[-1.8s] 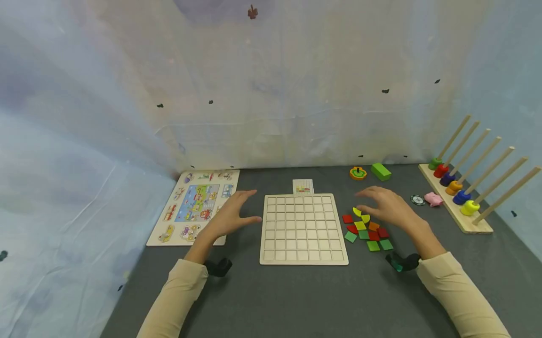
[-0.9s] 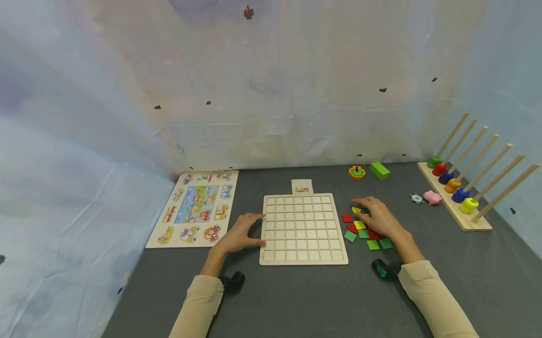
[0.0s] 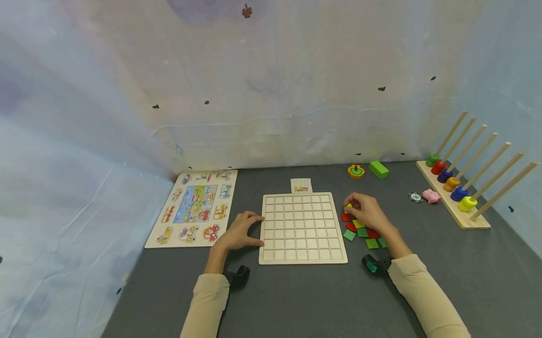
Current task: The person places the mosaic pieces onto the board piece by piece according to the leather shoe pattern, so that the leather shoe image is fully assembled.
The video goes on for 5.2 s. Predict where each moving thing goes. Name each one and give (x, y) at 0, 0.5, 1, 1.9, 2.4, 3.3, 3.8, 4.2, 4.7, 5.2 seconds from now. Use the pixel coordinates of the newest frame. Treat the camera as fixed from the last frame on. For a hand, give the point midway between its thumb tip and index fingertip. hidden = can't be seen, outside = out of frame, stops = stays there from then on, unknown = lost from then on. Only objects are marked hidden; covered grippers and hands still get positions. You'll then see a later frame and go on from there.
yellow curved mosaic tile: (349, 207) (294, 218) (279, 222) stops
yellow curved mosaic tile: (365, 216) (365, 216) (365, 216) (365, 216) (355, 214) (339, 209) (299, 221) stops
right hand: (341, 209) (290, 215) (276, 220) (287, 218) (348, 210) (333, 212) (296, 218) (294, 221) (292, 225) (292, 225)

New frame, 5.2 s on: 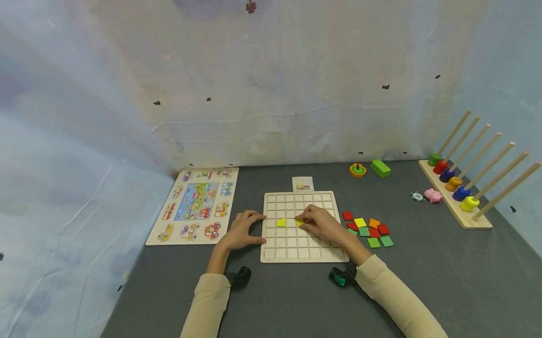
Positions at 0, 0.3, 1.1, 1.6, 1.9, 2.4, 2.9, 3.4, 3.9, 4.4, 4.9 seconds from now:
orange square mosaic tile: (374, 223) (374, 223) (373, 222) (363, 216) (328, 216) (280, 231) stops
yellow square mosaic tile: (360, 223) (360, 223) (360, 223) (360, 223) (360, 223) (360, 223) (360, 223) (360, 223) (359, 222) (358, 222) (345, 215)
right hand: (294, 224) (303, 218) (366, 222) (358, 217) (322, 219) (276, 234) (278, 237) (286, 230) (338, 222) (356, 224) (342, 215)

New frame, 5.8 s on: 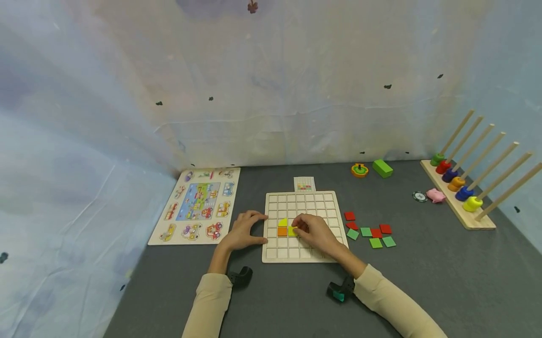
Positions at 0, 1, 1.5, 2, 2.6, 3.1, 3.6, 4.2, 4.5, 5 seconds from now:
green square mosaic tile: (353, 234) (353, 234) (353, 234) (352, 234) (332, 230) (286, 240) stops
right hand: (289, 230) (322, 223) (351, 231) (350, 235) (331, 232) (285, 244) (281, 247) (290, 234) (320, 223) (351, 219)

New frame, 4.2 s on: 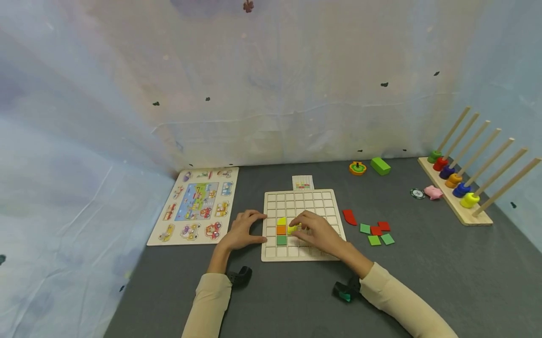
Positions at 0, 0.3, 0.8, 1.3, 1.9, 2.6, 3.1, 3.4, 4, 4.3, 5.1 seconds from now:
red square mosaic tile: (348, 214) (348, 214) (348, 214) (348, 213) (323, 216) (292, 240) stops
right hand: (288, 233) (318, 221) (349, 217) (346, 215) (319, 220) (290, 247) (289, 245) (296, 236) (352, 222) (369, 226) (366, 229)

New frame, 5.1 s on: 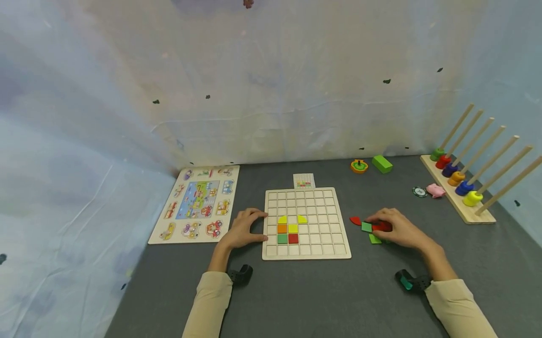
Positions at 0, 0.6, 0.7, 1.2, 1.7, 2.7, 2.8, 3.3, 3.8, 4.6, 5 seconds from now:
red square mosaic tile: (377, 227) (370, 221) (360, 220) (311, 236) (303, 239) stops
green square mosaic tile: (367, 227) (367, 227) (367, 227) (367, 227) (367, 227) (367, 227) (367, 227) (365, 226) (351, 223) (314, 239) (315, 238)
right hand: (367, 228) (364, 223) (355, 222) (306, 238) (302, 244) (352, 216) (355, 218) (360, 227) (347, 226) (313, 244) (317, 240)

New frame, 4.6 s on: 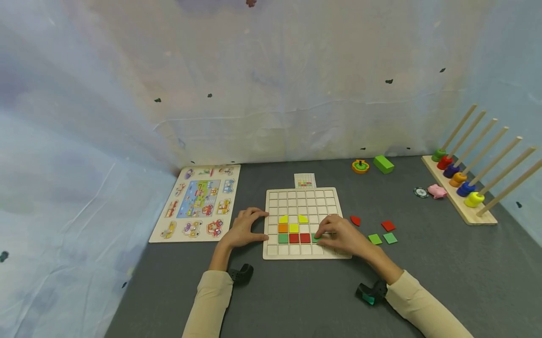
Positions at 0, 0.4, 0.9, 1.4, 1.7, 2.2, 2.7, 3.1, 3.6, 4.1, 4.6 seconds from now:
green square mosaic tile: (390, 238) (390, 238) (390, 239) (390, 239) (390, 240) (352, 231) (326, 239) stops
light green square mosaic tile: (375, 239) (375, 239) (375, 239) (375, 239) (375, 239) (375, 239) (375, 239) (375, 239) (375, 239) (374, 239) (336, 230)
right hand: (314, 243) (318, 240) (363, 231) (384, 240) (387, 241) (350, 234) (326, 244) (326, 244) (353, 226) (370, 240) (333, 233)

